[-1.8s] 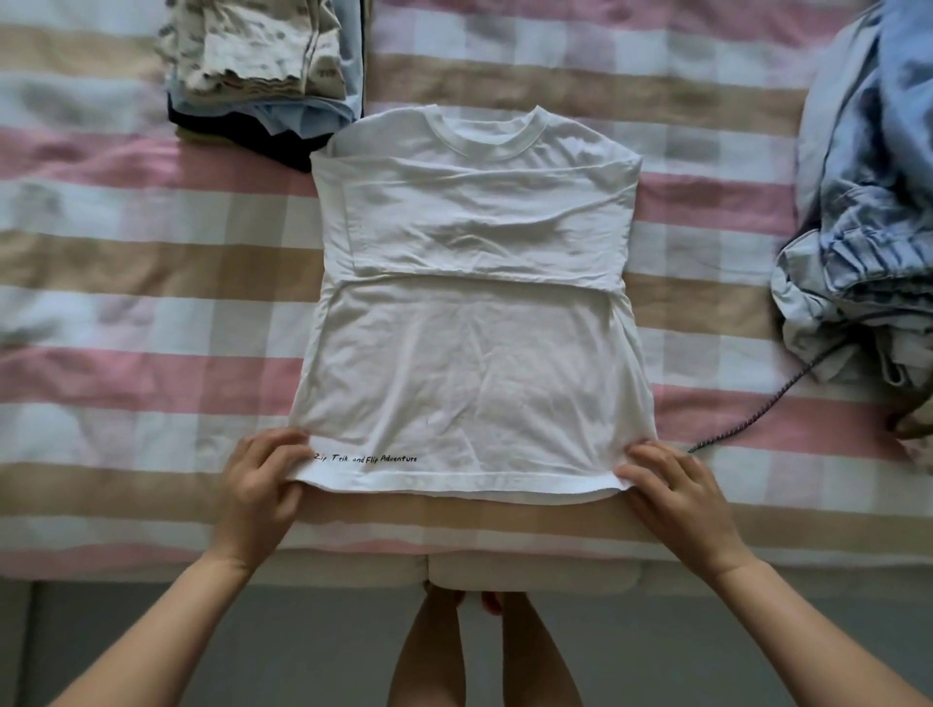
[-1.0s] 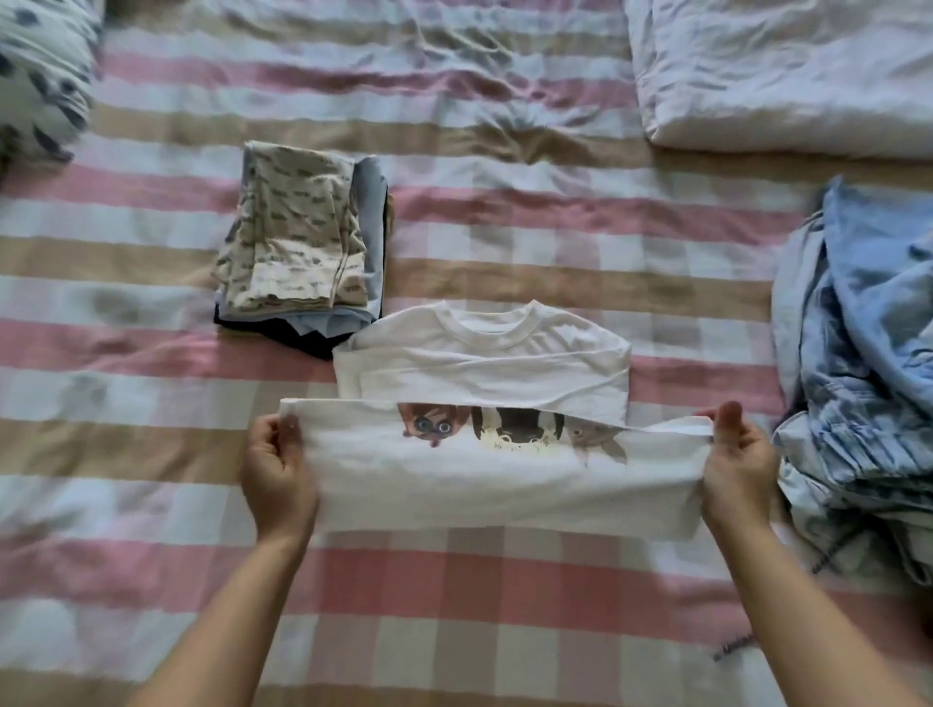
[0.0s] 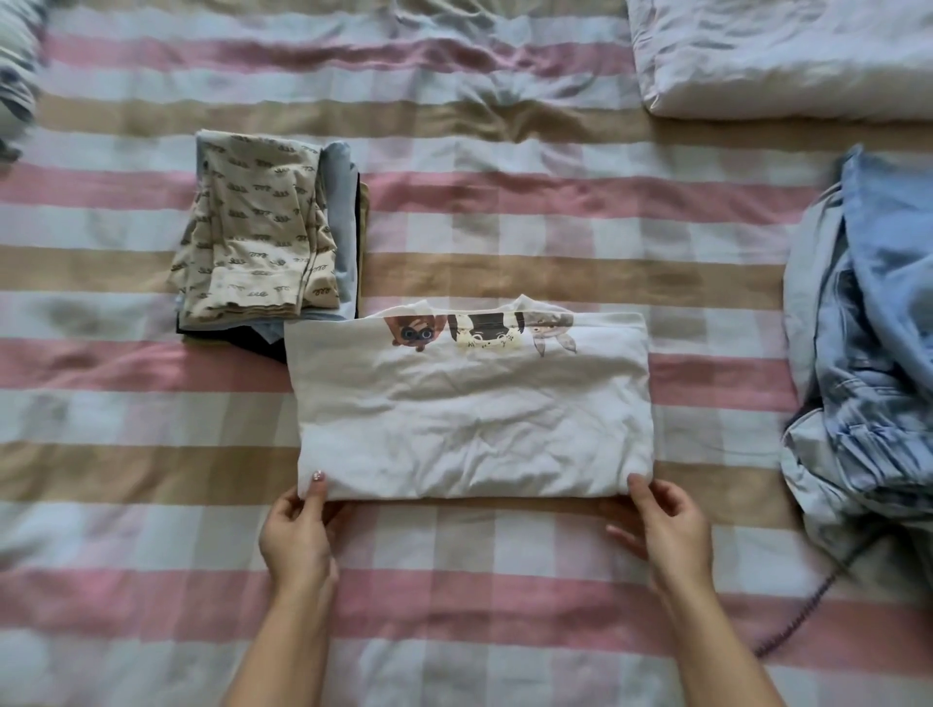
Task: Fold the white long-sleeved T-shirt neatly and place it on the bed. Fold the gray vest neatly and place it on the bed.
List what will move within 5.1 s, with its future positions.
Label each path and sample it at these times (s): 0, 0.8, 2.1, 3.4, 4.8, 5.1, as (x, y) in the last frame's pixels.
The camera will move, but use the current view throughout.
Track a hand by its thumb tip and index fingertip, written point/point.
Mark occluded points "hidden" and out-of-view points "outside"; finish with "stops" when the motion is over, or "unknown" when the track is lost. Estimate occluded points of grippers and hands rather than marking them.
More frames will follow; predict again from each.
white long-sleeved T-shirt: (472, 404) (484, 575) (506, 593) (372, 586) (246, 211) (249, 211)
left hand: (318, 476)/(319, 479) (308, 646)/(291, 649) (656, 500)/(637, 479) (301, 569)/(295, 577) (178, 278)/(178, 281) (241, 362)/(238, 341)
right hand: (630, 475)/(627, 482) (654, 644)/(655, 652) (655, 663)/(660, 677) (458, 577)/(487, 549) (333, 302)/(326, 306) (394, 356)/(386, 359)

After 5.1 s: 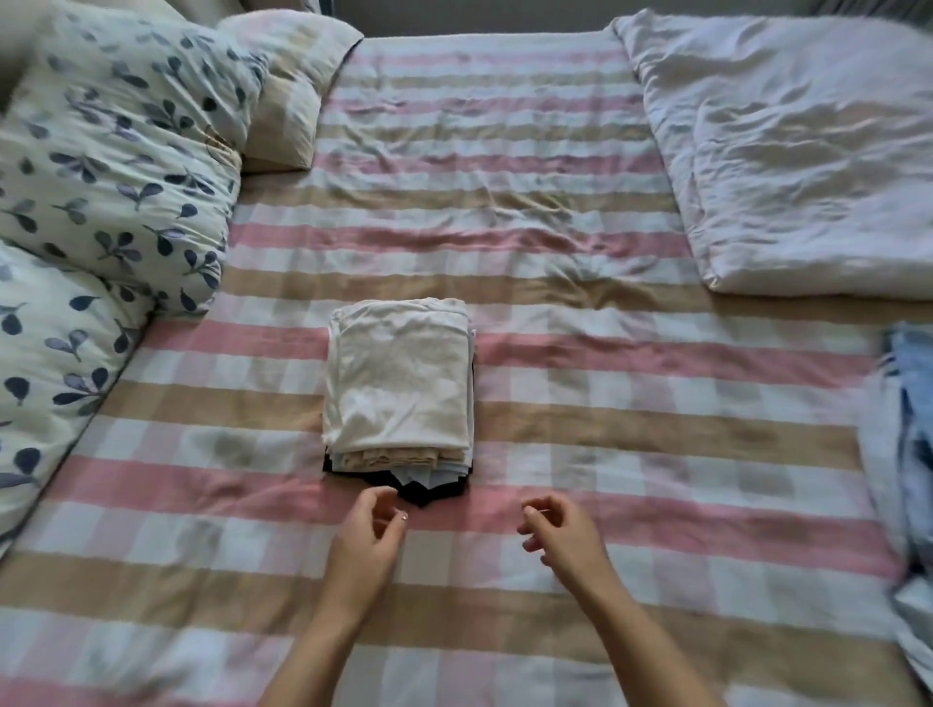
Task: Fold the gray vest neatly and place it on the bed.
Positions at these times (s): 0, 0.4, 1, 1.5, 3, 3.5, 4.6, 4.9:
left hand: (402, 513)/(401, 494) (773, 624)/(759, 581) outside outside unknown
right hand: (525, 510)/(519, 513) (909, 655)/(888, 640) outside outside unknown

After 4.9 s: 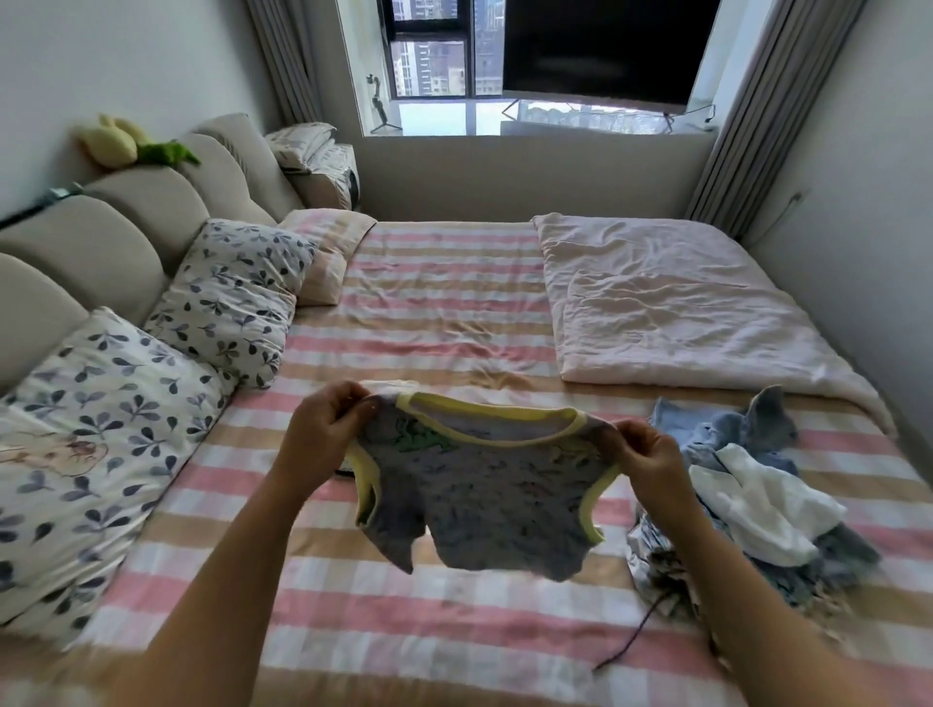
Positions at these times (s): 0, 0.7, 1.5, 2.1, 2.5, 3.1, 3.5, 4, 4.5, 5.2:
gray dinosaur vest with yellow trim: (488, 484) (473, 582) (495, 546) (496, 549) (499, 541) (488, 559) (491, 588) (495, 593) (493, 592) (491, 582)
left hand: (374, 400)/(376, 409) (402, 456)/(399, 462) (456, 445)/(454, 446) (479, 502)/(480, 482) (452, 447)/(458, 442) (441, 543)/(436, 547) (432, 626)/(430, 638) (430, 625)/(418, 616) (423, 547)/(411, 548) (524, 570)/(521, 548)
right hand: (597, 433)/(593, 439) (579, 474)/(578, 493) (552, 456)/(553, 460) (527, 496)/(530, 479) (549, 456)/(552, 453) (558, 554)/(562, 557) (563, 647)/(562, 657) (556, 637)/(570, 624) (568, 556)/(583, 561) (573, 603)/(588, 593)

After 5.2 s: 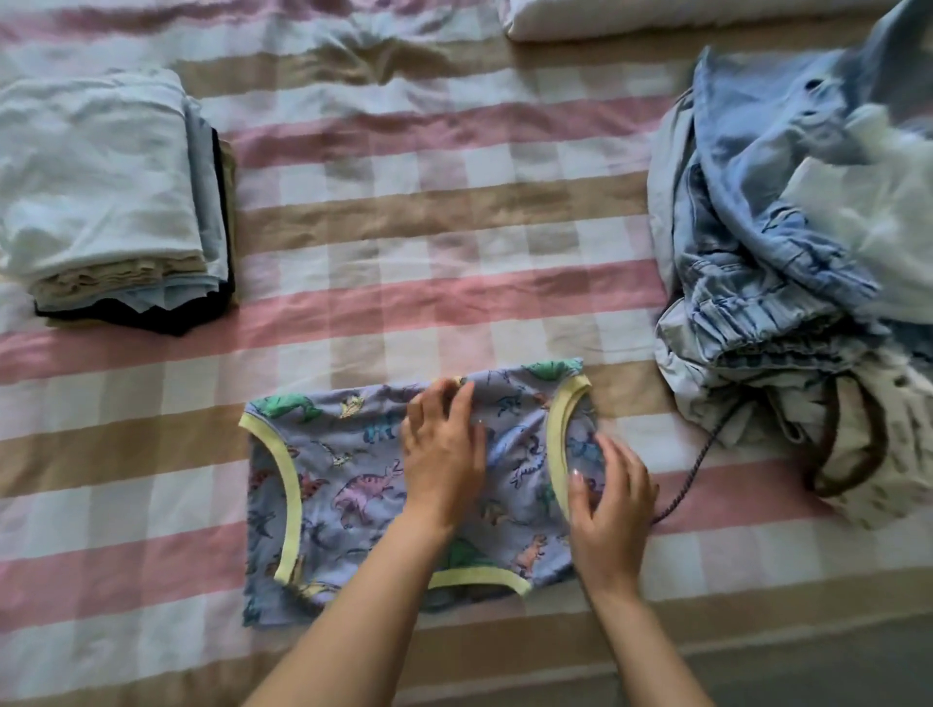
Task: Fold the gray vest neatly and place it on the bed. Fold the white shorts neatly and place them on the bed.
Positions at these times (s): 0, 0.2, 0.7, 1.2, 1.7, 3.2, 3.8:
gray dinosaur vest with yellow trim: (408, 493) (427, 487) (430, 494) (325, 512) (316, 512) (60, 159) (69, 161)
left hand: (478, 424)/(466, 386) (582, 406)/(555, 383) (557, 390)/(547, 376) (275, 439)/(271, 411) (253, 491)/(240, 474) (26, 215)/(0, 216) (209, 306)/(218, 286)
right hand: (575, 466)/(596, 438) (588, 527)/(624, 496) (565, 535)/(584, 539) (297, 623)/(286, 602) (395, 521)/(415, 492) (151, 198)/(181, 197) (320, 278)/(316, 273)

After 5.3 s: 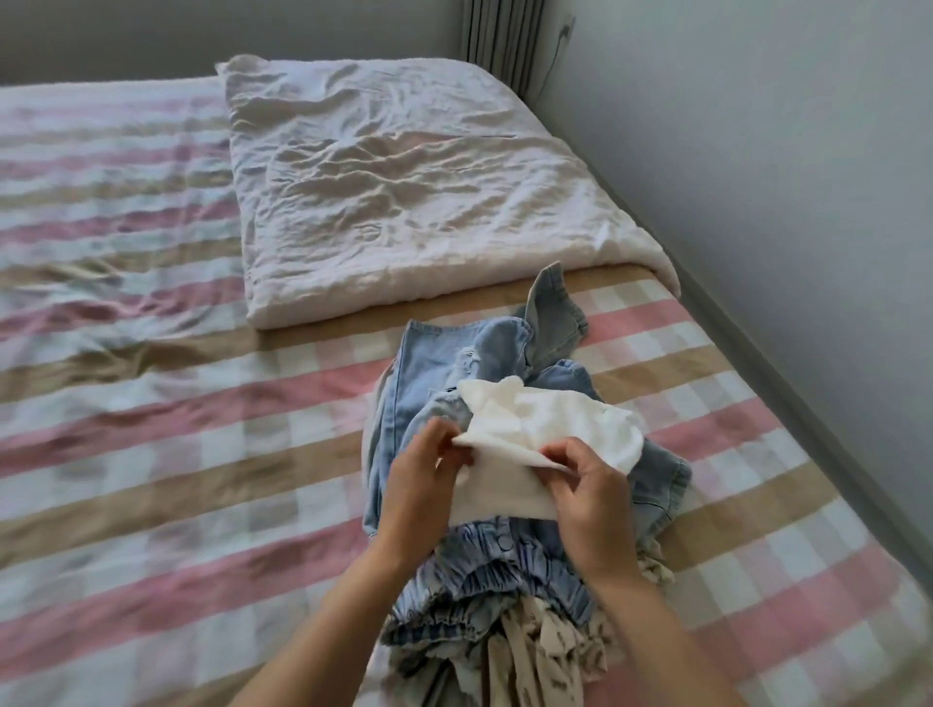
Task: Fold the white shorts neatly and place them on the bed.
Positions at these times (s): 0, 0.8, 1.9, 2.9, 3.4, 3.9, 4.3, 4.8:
white drawstring shorts: (532, 445) hidden outside outside outside hidden hidden hidden

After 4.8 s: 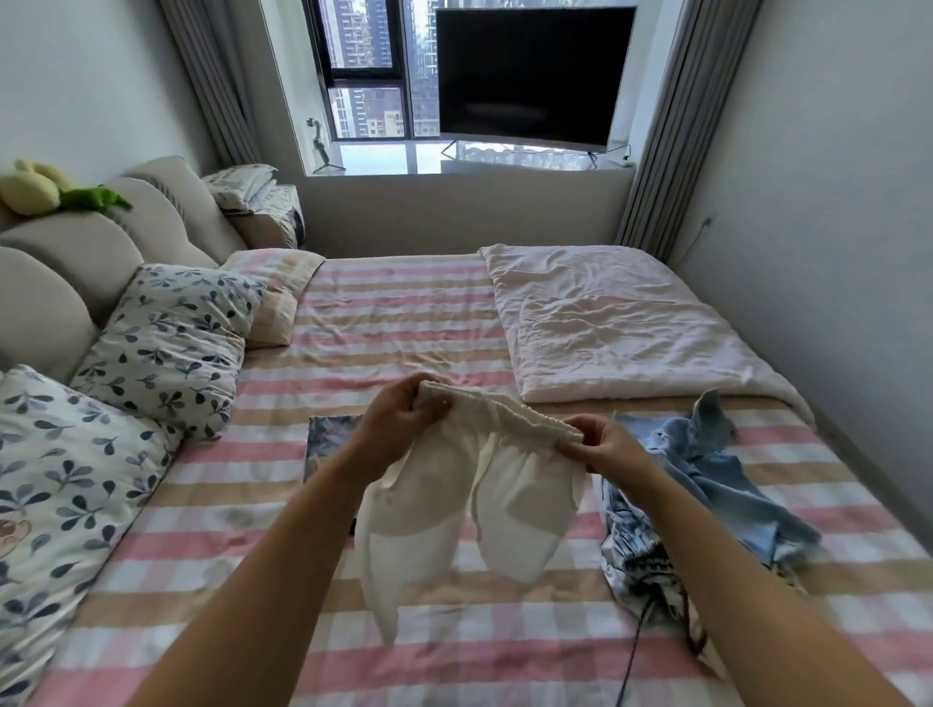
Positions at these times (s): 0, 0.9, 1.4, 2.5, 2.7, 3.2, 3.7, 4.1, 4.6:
white drawstring shorts: (464, 488) (451, 519) (433, 513) (481, 564) (478, 568) (461, 539) (460, 457) (462, 477) (467, 530)
left hand: (450, 397)/(452, 400) (437, 432)/(440, 435) (426, 418)/(429, 422) (452, 482)/(452, 472) (454, 484)/(453, 470) (437, 479)/(410, 445) (456, 423)/(451, 409) (453, 516)/(450, 500) (453, 598)/(439, 581)
right hand: (552, 446)/(548, 433) (502, 422)/(493, 420) (503, 518)/(491, 508) (474, 477)/(465, 490) (477, 485)/(465, 477) (481, 489)/(474, 469) (485, 416)/(485, 404) (480, 512)/(479, 498) (497, 611)/(500, 585)

